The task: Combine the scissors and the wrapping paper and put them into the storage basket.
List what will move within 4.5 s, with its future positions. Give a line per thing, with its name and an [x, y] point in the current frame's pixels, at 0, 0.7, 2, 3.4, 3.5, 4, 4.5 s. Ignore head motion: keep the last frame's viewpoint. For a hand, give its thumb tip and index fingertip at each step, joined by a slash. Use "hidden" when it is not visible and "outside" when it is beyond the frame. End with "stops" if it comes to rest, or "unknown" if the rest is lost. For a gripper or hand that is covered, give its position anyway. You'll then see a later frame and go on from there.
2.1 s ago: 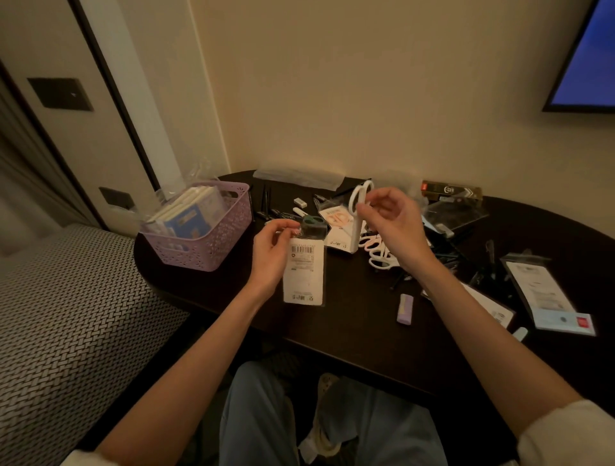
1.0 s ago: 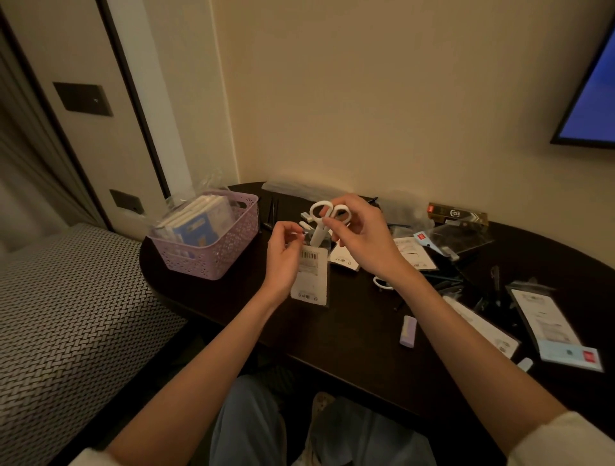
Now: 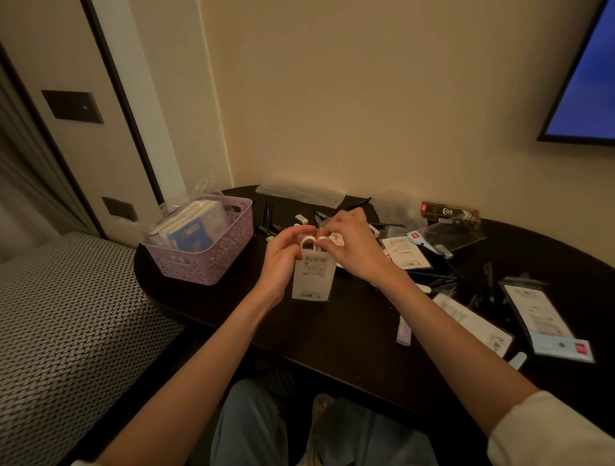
clear sleeve with white barcode card: [313, 273] [313, 274] [315, 279] [294, 267] [282, 257] [204, 196] [209, 230]
left hand: [300, 252]/[315, 230] [300, 251]/[304, 227] [284, 245]/[287, 245] [286, 244]/[284, 235] [273, 236]/[274, 225] [212, 165]/[206, 160] [219, 203]/[217, 217]
right hand: [314, 241]/[313, 236] [326, 236]/[336, 211] [336, 254]/[330, 252] [312, 246]/[314, 241] [304, 236]/[305, 233] [254, 196]/[253, 189] [242, 225]/[232, 206]

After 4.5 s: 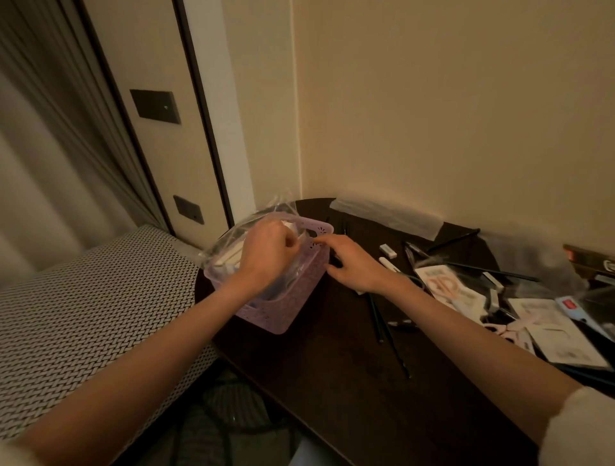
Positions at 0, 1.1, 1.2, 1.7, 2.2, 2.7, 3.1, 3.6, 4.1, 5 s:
clear sleeve with white barcode card: [286, 272] [277, 289] [277, 289] hidden hidden hidden hidden hidden hidden hidden
left hand: [300, 236]/[296, 254] [287, 278]/[295, 276] [289, 270]/[296, 268] [365, 286]/[368, 275] [492, 384]/[492, 368] [532, 424]/[536, 405] [556, 424]/[561, 406] outside [600, 407]/[607, 413] [568, 380]/[583, 395]
right hand: [324, 263]/[312, 237] [335, 278]/[316, 242] [339, 277]/[318, 246] [440, 331]/[434, 291] outside outside outside outside outside outside

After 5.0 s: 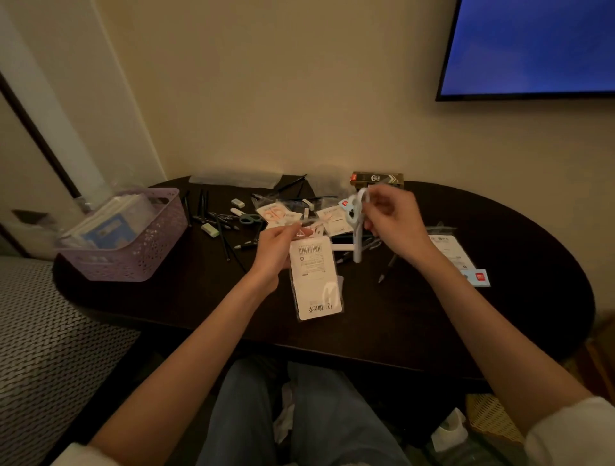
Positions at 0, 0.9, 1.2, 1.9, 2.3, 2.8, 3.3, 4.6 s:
light blue scissors: [357, 221] [292, 207] [279, 224] hidden hidden hidden hidden hidden
clear sleeve with white barcode card: [315, 277] [292, 278] [285, 278] [279, 270] [278, 267] [275, 269] [271, 268] [162, 190]
left hand: [298, 223]/[310, 231] [281, 225]/[291, 231] [275, 224]/[286, 228] [269, 222]/[284, 226] [266, 243]/[271, 226] [260, 245]/[265, 238] [266, 243]/[255, 236] [156, 175]/[191, 186]
right hand: [362, 203]/[353, 197] [310, 198]/[304, 202] [291, 221]/[289, 215] [288, 232]/[292, 217] [291, 232]/[290, 225] [300, 239]/[291, 240] [284, 246]/[286, 233] [193, 176]/[192, 172]

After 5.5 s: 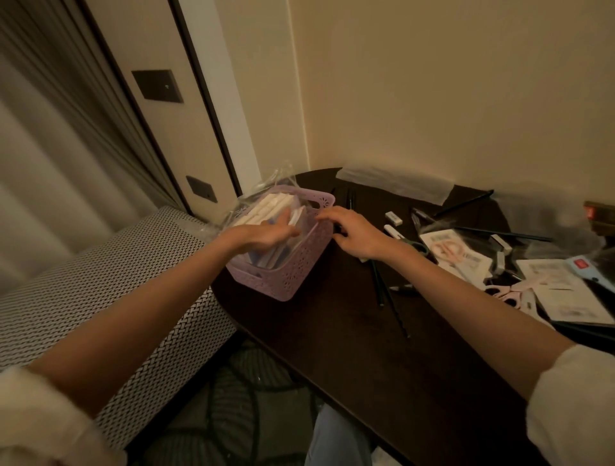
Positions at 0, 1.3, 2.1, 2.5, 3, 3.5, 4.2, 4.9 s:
pink scissors: [452, 253] hidden [455, 255] [516, 232] [529, 229] [524, 227] [501, 244] [515, 203]
clear sleeve with white barcode card: [452, 253] [452, 253] [452, 253] [457, 259] [459, 256] [456, 269] [443, 289] [434, 291]
left hand: [299, 229]/[287, 208] [304, 224]/[306, 220] [403, 252]/[406, 247] [468, 271]/[446, 252] [479, 284]/[449, 257] [460, 265]/[452, 261] [471, 321]/[445, 253] [459, 307]/[446, 246]
right hand: [337, 236]/[316, 218] [409, 251]/[400, 228] [472, 268]/[470, 252] [512, 243]/[506, 235] [525, 240]/[521, 233] [489, 246]/[505, 243] [469, 274]/[490, 270] [504, 198]/[481, 209]

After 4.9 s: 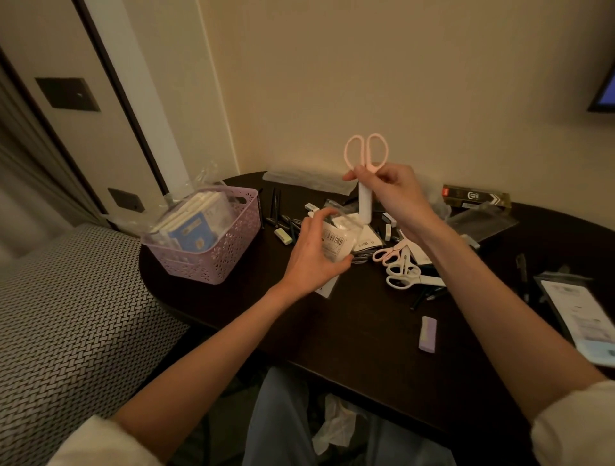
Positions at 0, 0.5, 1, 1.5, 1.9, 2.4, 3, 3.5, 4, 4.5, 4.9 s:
pink scissors: [366, 173] [368, 180] [354, 214] [342, 225] [329, 233] hidden hidden hidden hidden hidden hidden
clear sleeve with white barcode card: [335, 252] [336, 259] [337, 260] [333, 265] [330, 268] [334, 270] [330, 273] [319, 271] [287, 265] [230, 211] [197, 182]
left hand: [350, 257]/[336, 213] [352, 258]/[338, 214] [356, 259]/[322, 206] [336, 239]/[330, 218] [316, 224]/[328, 223] [314, 227]/[326, 227] [313, 236]/[321, 235] [315, 237]/[312, 232] [275, 235]/[268, 229] [219, 180]/[215, 181] [189, 169]/[211, 179]
right hand: [357, 169]/[345, 178] [355, 180]/[356, 176] [343, 214]/[350, 214] [335, 226]/[337, 230] [325, 236]/[329, 247] [337, 250]/[341, 229] [341, 243]/[340, 233] [328, 239]/[329, 233] [297, 235]/[298, 225] [242, 186]/[243, 180] [223, 169]/[221, 161]

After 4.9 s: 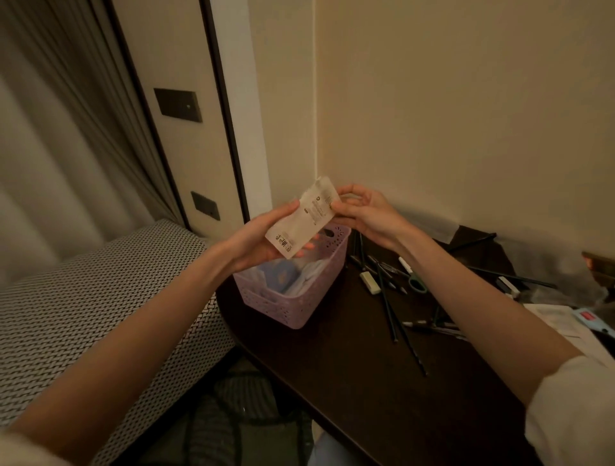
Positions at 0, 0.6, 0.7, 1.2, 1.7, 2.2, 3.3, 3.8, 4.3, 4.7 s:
pink scissors: hidden [311, 251] [311, 255] [310, 268] [306, 272] [311, 272] [311, 272] [311, 272] hidden hidden
clear sleeve with white barcode card: [303, 219] [308, 261] [306, 264] [307, 273] [304, 276] [304, 278] [304, 278] [304, 278] hidden hidden
clear sleeve with white barcode card: [457, 294] [457, 294] [457, 294] [457, 294] [457, 294] [457, 294] [452, 280] [397, 288] [352, 291] [362, 292]
dark green scissors: [411, 281] [411, 281] [411, 281] [411, 281] [411, 281] [411, 281] [411, 281] [413, 281] [415, 281] [424, 259]
left hand: [301, 206]/[316, 217] [304, 246]/[300, 238] [296, 257]/[299, 255] [277, 282]/[301, 291] [285, 283]/[300, 292] [311, 253]/[317, 250] [428, 271]/[412, 252] [386, 242]/[386, 240] [365, 245]/[365, 243] [354, 246]/[366, 259]
right hand: [331, 207]/[329, 197] [316, 243]/[312, 231] [311, 247]/[309, 235] [313, 263]/[311, 257] [315, 267]/[313, 264] [373, 236]/[371, 235] [472, 276]/[483, 258] [423, 278]/[422, 259] [423, 293]/[420, 284] [431, 260]/[427, 261]

